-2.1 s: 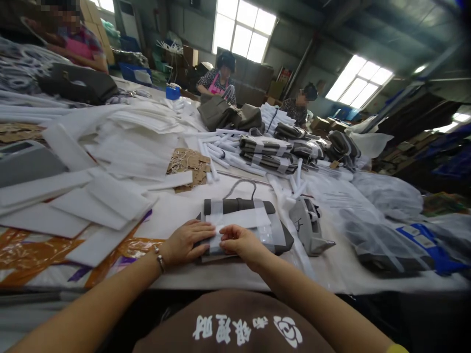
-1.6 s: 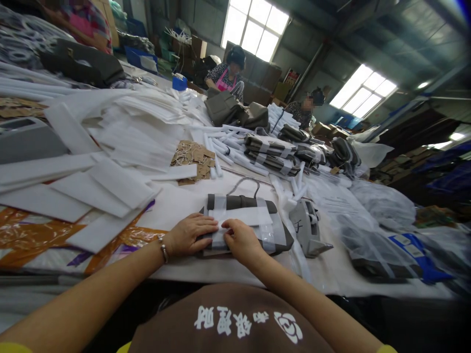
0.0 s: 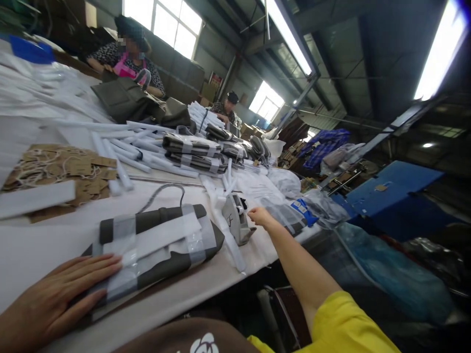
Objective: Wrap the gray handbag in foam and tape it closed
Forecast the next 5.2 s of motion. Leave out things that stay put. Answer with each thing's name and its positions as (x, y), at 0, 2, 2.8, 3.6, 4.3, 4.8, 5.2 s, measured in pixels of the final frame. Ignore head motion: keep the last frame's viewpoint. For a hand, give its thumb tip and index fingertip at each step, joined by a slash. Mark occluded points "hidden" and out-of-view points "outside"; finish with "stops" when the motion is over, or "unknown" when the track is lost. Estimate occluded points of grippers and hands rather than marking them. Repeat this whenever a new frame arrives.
gray handbag with white foam wrap: hidden (153, 251) (158, 253) (151, 254) (149, 252) (142, 252) (144, 256)
strip of clear tape: (247, 213) (249, 238) (113, 275) (120, 270) (124, 269) (123, 270) (126, 273)
right hand: (246, 214)/(246, 217) (249, 258)/(253, 258) (93, 306)/(109, 273) (105, 287)/(115, 263) (104, 275)/(114, 269) (106, 279)/(110, 272) (110, 290)/(124, 263)

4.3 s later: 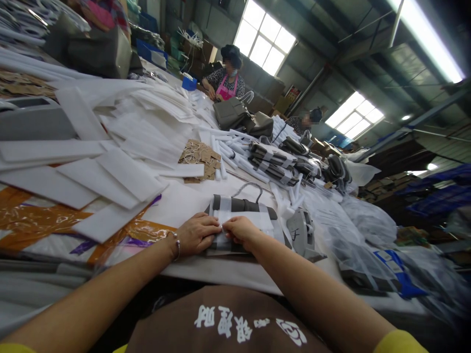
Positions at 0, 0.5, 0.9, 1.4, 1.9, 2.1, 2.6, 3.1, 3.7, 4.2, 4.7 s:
gray handbag with white foam wrap: (247, 225) (243, 223) (243, 226) (244, 228) (247, 229) (249, 229) (250, 225) (253, 225) (264, 227) (246, 225) (248, 223)
left hand: (213, 236)/(224, 232) (212, 236)/(222, 235) (212, 236)/(223, 234) (212, 237)/(222, 234) (213, 238)/(219, 236) (213, 237)/(223, 228) (228, 243)/(237, 229) (230, 251)/(246, 242) (254, 190)/(255, 173) (247, 179)/(246, 178) unknown
right hand: (220, 227)/(225, 226) (219, 230)/(221, 226) (221, 238)/(226, 225) (233, 244)/(225, 232) (225, 275)/(222, 247) (226, 269)/(222, 243) (260, 250)/(260, 229) (256, 263)/(252, 238) (268, 254)/(263, 231) (267, 244)/(266, 222) (272, 207)/(271, 217)

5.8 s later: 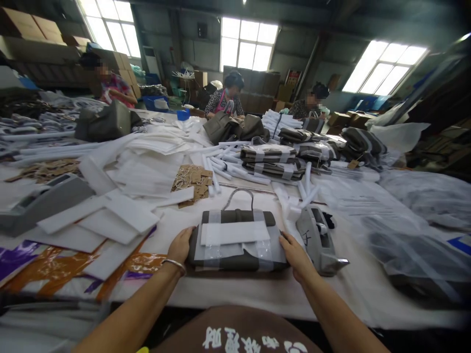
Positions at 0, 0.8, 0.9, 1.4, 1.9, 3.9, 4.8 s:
gray handbag with white foam wrap: (237, 240) (237, 240) (236, 240) (237, 238) (236, 239) (228, 235) (228, 235)
left hand: (192, 228)/(197, 229) (194, 230)/(191, 239) (193, 234)/(192, 240) (195, 208)/(197, 202) (199, 200)/(204, 196) (233, 200)/(233, 203) (223, 203)/(222, 206)
right hand: (281, 237)/(279, 231) (289, 248)/(286, 251) (292, 248)/(289, 254) (263, 268)/(255, 246) (262, 272)/(251, 247) (234, 199)/(231, 199) (226, 203)/(220, 194)

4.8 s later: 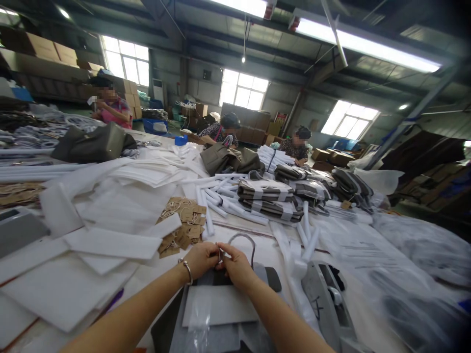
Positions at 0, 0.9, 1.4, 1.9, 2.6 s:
gray handbag with white foam wrap: (224, 306) (224, 306) (224, 306) (232, 328) (320, 322)
brown cardboard hang tag: (220, 263) (210, 277) (189, 288) (191, 286) (276, 246)
left hand: (220, 260)/(219, 263) (214, 256)/(212, 261) (212, 256)/(209, 262) (200, 292)/(204, 290) (246, 294)/(234, 260)
right hand: (223, 259)/(216, 244) (212, 286)/(207, 287) outside/(208, 343) outside outside/(390, 319)

